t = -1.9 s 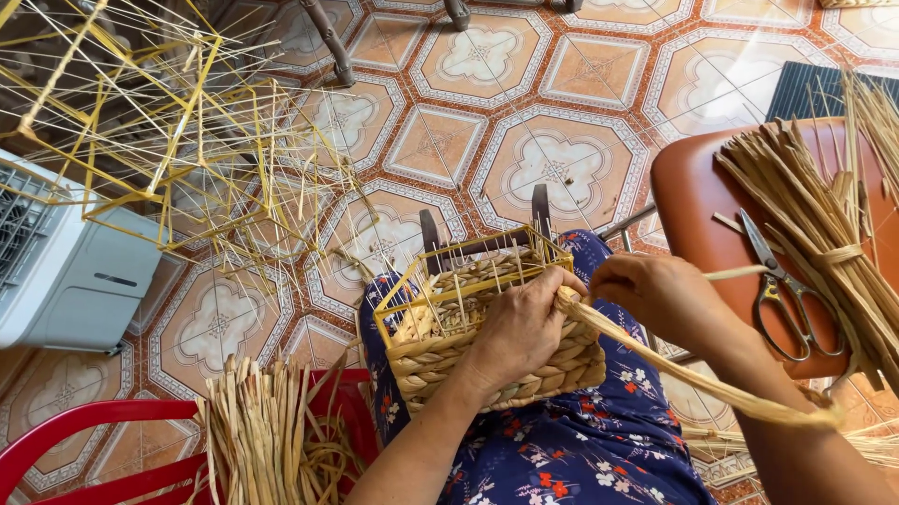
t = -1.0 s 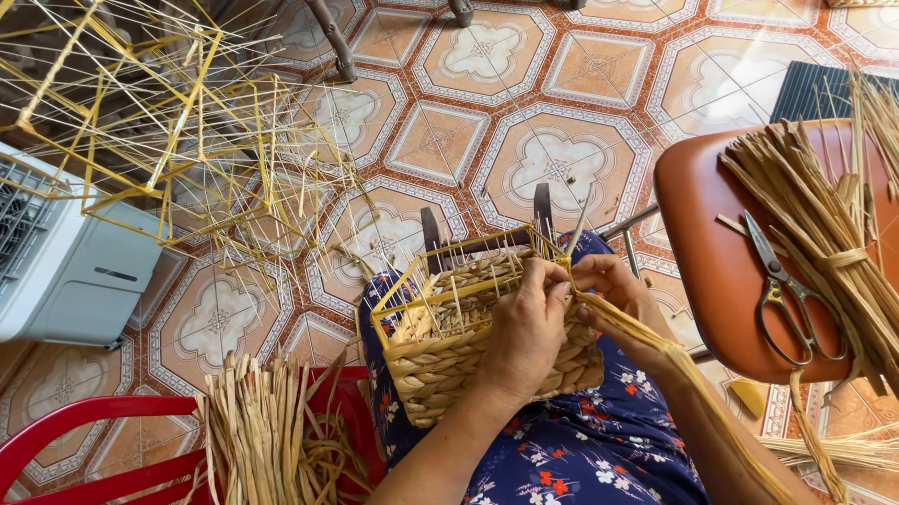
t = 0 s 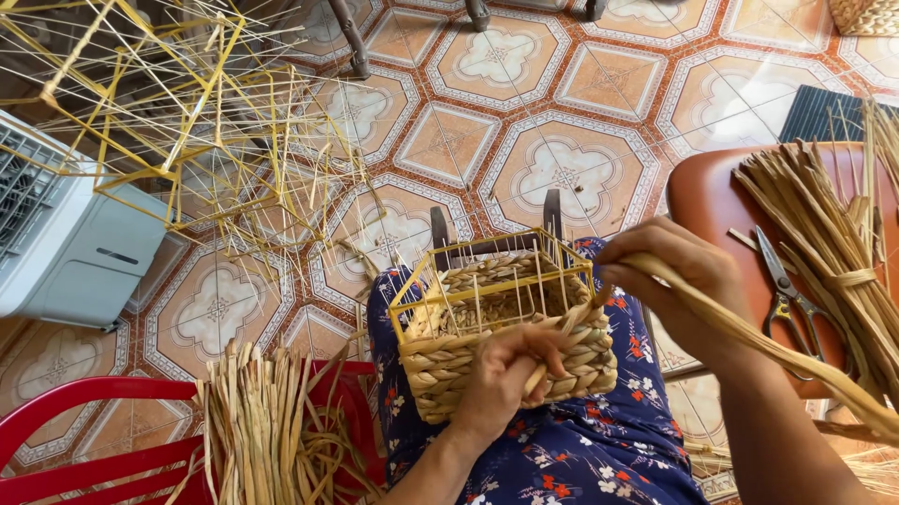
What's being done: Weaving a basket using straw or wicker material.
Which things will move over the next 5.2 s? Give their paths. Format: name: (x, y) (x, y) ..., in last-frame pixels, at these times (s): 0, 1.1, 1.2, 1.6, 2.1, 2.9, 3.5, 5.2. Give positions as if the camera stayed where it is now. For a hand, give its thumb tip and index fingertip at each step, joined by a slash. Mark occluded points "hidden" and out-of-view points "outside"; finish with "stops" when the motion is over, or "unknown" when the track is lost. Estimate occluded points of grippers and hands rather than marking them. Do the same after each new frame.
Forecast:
long straw weaving strand: (737, 330) (664, 415) (676, 372) (575, 310) (505, 341) (455, 372) hidden (317, 430)
left hand: (537, 356)/(558, 341) (569, 318)/(569, 295) (589, 315)/(575, 292) (533, 324)/(487, 271) (520, 347)/(505, 316) (496, 342)/(508, 324) (545, 319)/(542, 316) (299, 401)/(294, 401)
right hand: (606, 277)/(601, 257) (584, 301)/(584, 288) (589, 297)/(587, 289) (573, 304)/(582, 291) (568, 306)/(570, 288) (551, 320)/(545, 301) (564, 305)/(560, 300) unknown

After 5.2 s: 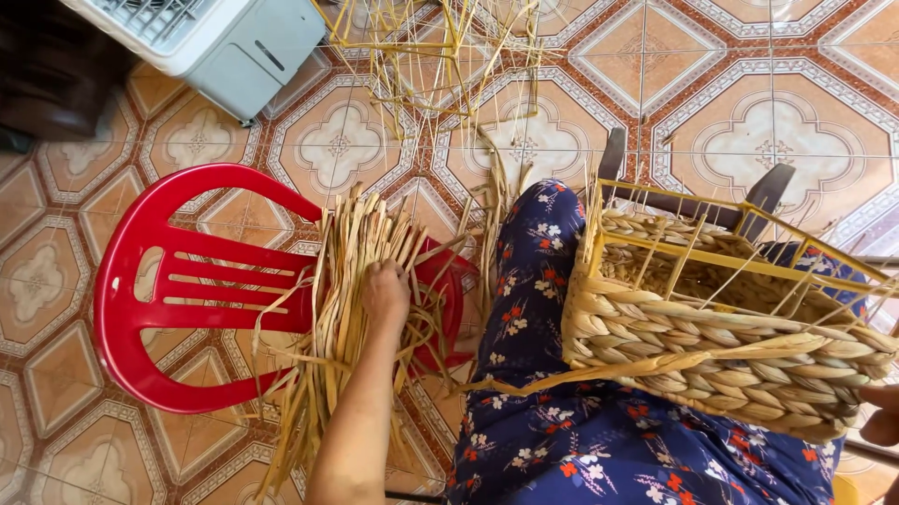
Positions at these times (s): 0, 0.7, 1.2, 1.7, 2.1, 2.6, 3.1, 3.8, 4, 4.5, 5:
woven basket with yellow wire frame: hidden hidden (731, 313) (721, 312) (709, 308) (706, 313) (699, 314) (702, 316) (703, 318) (700, 318) (715, 317)
long straw weaving strand: (653, 366) (653, 366) (653, 366) (653, 366) (686, 362) (658, 364) (617, 390) (618, 374) (619, 378) (810, 397) (814, 398)
flat straw strand: hidden (354, 207) (263, 178) (816, 346) (824, 339) (823, 349) (770, 334) (645, 283) (650, 275) (657, 280) (580, 327)
left hand: (403, 275)/(398, 273) (363, 215)/(373, 209) (166, 85)/(178, 65) (772, 361)/(806, 336) (804, 342)/(807, 328) (792, 341)/(782, 329) (724, 357)/(745, 344) (794, 433)/(771, 376) (714, 359)/(720, 338) (763, 331)/(758, 326) (724, 365)/(720, 302)

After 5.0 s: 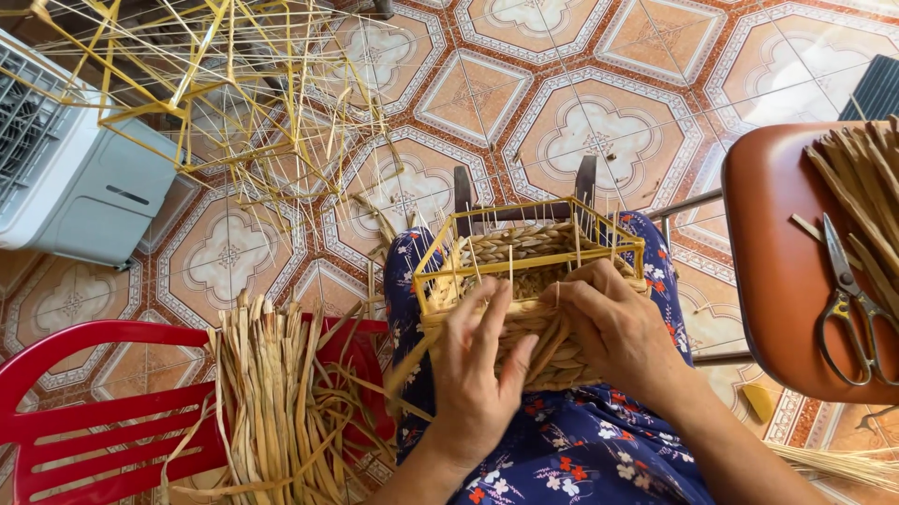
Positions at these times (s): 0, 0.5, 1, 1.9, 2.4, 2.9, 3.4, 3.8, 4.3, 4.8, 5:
metal scissors: (848, 297) (848, 297) (845, 293) (667, 363) (618, 348) (605, 346) (745, 320) (857, 300) stops
long straw weaving strand: (545, 353) (515, 387) (517, 372) (517, 372) (517, 372) (517, 372) (517, 372) (551, 337) (394, 398) (432, 301) (430, 287)
flat straw strand: (419, 353) (494, 316) (419, 327) (403, 331) (394, 331) (402, 330) (471, 314) (415, 328) (403, 330) (425, 328) (386, 330)
left hand: (537, 341)/(505, 293) (480, 332)/(462, 331) (377, 345)/(372, 324) (512, 338)/(500, 340) (505, 326)/(499, 327) (519, 338)/(512, 341) (441, 330)/(434, 330) (569, 363)/(531, 327) (526, 329)/(525, 304) (490, 357)/(471, 339) (509, 336)/(496, 315)
right hand: (566, 304)/(558, 291) (565, 305)/(571, 291) (859, 321)/(868, 314) (695, 414)/(701, 338) (651, 394)/(638, 325) (636, 391)/(629, 326) unknown

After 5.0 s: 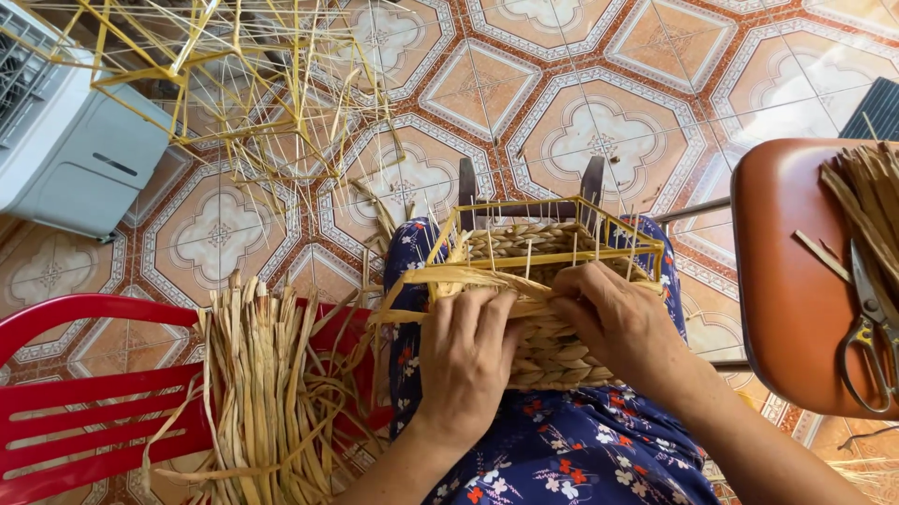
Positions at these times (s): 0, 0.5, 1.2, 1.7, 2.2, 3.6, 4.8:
woven basket with yellow wire frame: (545, 299) (552, 297) (552, 296) (546, 288) (549, 276) (552, 279) (560, 276)
long straw weaving strand: (457, 275) (457, 285) (480, 376) (502, 372) (502, 367) (540, 339) (548, 283)
flat straw strand: (400, 317) (419, 360) (421, 361) (423, 352) (423, 331) (424, 333) (417, 325)
left hand: (526, 330)/(515, 309) (547, 335)/(537, 311) (549, 331)/(550, 301) (556, 330)/(556, 300) (564, 325)/(556, 305) (566, 327)/(555, 303) (529, 322)/(538, 303)
right hand: (557, 302)/(563, 289) (566, 314)/(563, 292) (596, 328)/(573, 301) (571, 294)/(548, 296) (566, 305)/(547, 308) (567, 290)/(532, 287) (550, 273)/(543, 286)

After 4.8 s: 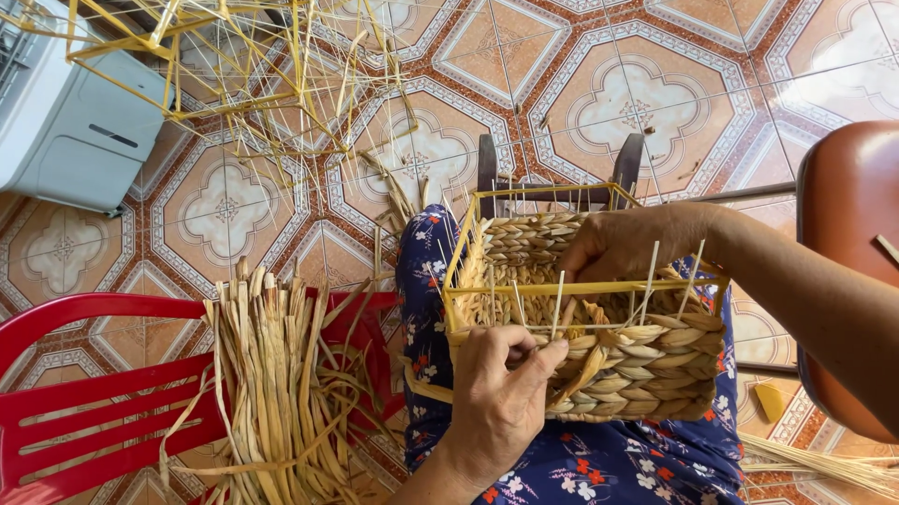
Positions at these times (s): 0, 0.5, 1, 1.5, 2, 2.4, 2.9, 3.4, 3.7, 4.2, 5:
woven basket with yellow wire frame: (587, 309) (582, 310) (581, 313) (561, 306) (560, 311) (574, 300) (573, 310) (575, 311) (578, 307) stops
long straw weaving strand: (573, 316) (545, 357) (500, 436) (513, 431) (456, 377) (466, 370) (500, 375) (521, 357) (377, 408) (424, 354) (491, 345)
flat straw strand: (428, 391) (582, 399) (582, 399) (582, 399) (582, 399) (582, 399) (490, 377) (504, 386) (512, 391) (525, 400) hidden
left hand: (552, 361)/(564, 344) (507, 383)/(509, 371) outside/(32, 444) (559, 394)/(555, 368) (489, 371)/(508, 373) outside/(596, 414) (472, 399)/(470, 403) (561, 346)/(562, 335) (541, 381)/(536, 345) (508, 380)/(488, 349) (527, 304)/(533, 271)
right hand: (574, 301)/(566, 311) (592, 323)/(562, 314) (584, 237)/(562, 224) (627, 338)/(660, 272) (616, 325)/(659, 262) (740, 308)/(726, 290) (565, 359)/(551, 324) (576, 322)/(581, 307) (559, 322)/(551, 304) (568, 327)/(571, 297) (552, 329)/(553, 308)

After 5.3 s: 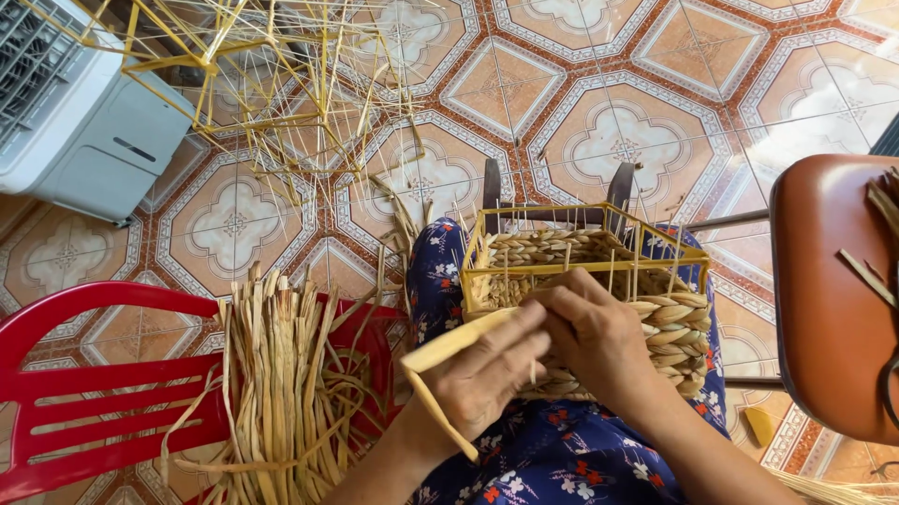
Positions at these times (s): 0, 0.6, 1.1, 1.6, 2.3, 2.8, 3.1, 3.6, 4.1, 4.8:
metal scissors: (891, 368) (891, 368) (891, 368) (891, 368) (891, 368) (891, 368) (891, 368) (891, 368) (891, 368) outside
long straw weaving strand: (449, 345) (363, 339) (446, 307) (460, 307) (473, 325) (448, 320) (425, 259) (450, 226) (521, 270) (421, 278)
flat straw strand: hidden hidden (445, 323) (486, 345) (492, 351) (445, 336) (469, 329) (450, 339) stops
left hand: (545, 369)/(547, 339) (507, 369)/(493, 331) (442, 348)/(424, 325) (500, 318)/(503, 309) (480, 360)/(456, 318) (422, 358)/(414, 329) (464, 346)/(451, 318) (463, 299)/(482, 287) (404, 296)/(409, 286) (393, 284)/(398, 287)
right hand: (542, 319)/(536, 302) (544, 315)/(551, 303) (508, 316)/(513, 302) (529, 311)/(531, 296) (510, 302)/(518, 294) (480, 330)/(479, 308) (493, 309)/(498, 297) (498, 334)/(482, 286) (811, 347)/(793, 314) (882, 364)/outside

